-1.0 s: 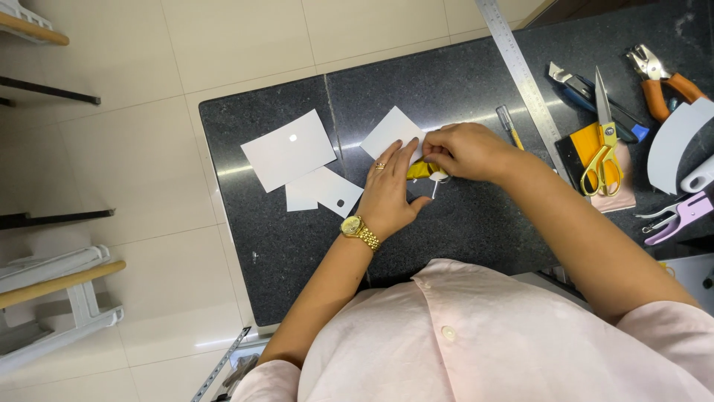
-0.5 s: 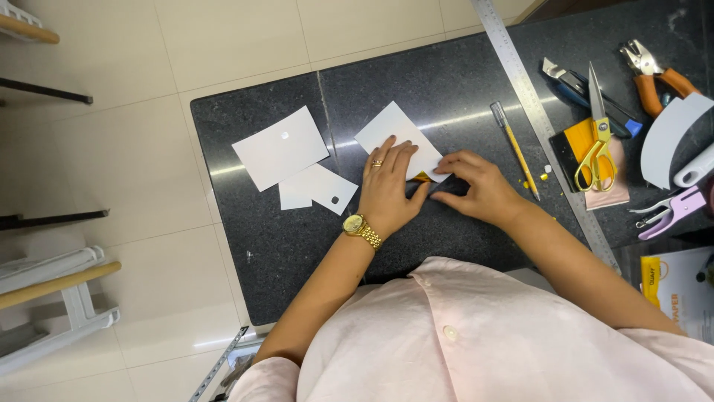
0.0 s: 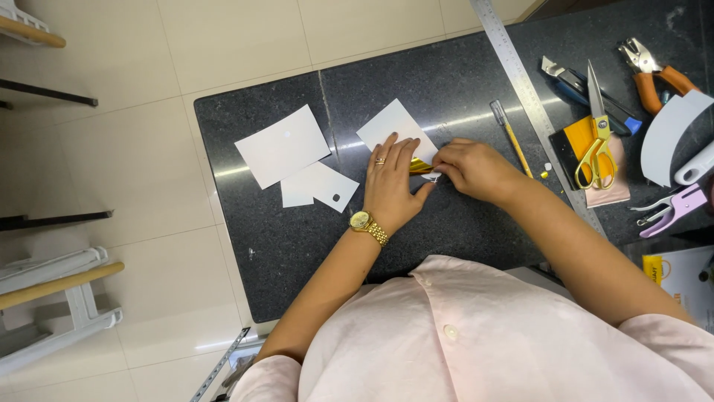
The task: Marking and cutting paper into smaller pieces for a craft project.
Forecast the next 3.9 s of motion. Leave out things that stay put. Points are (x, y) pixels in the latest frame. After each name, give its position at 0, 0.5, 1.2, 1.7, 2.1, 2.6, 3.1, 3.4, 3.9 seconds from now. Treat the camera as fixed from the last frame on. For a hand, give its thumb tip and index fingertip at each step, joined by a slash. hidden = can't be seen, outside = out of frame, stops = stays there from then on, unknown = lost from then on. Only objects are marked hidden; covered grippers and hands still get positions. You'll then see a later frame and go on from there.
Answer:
left hand: (432, 186)/(419, 144) (422, 193)/(424, 147) (424, 185)/(419, 182) (424, 185)/(419, 182) (425, 188)/(421, 170) (423, 191)/(415, 144) (423, 189)/(410, 132) (421, 189)/(412, 137) (421, 189)/(414, 139)
right hand: (438, 165)/(439, 169) (427, 170)/(430, 170) (434, 188)/(431, 181) (434, 186)/(432, 182) (431, 181)/(434, 181) (425, 170)/(422, 169) (427, 162)/(428, 163) (435, 187)/(427, 177) (425, 169)/(429, 171)

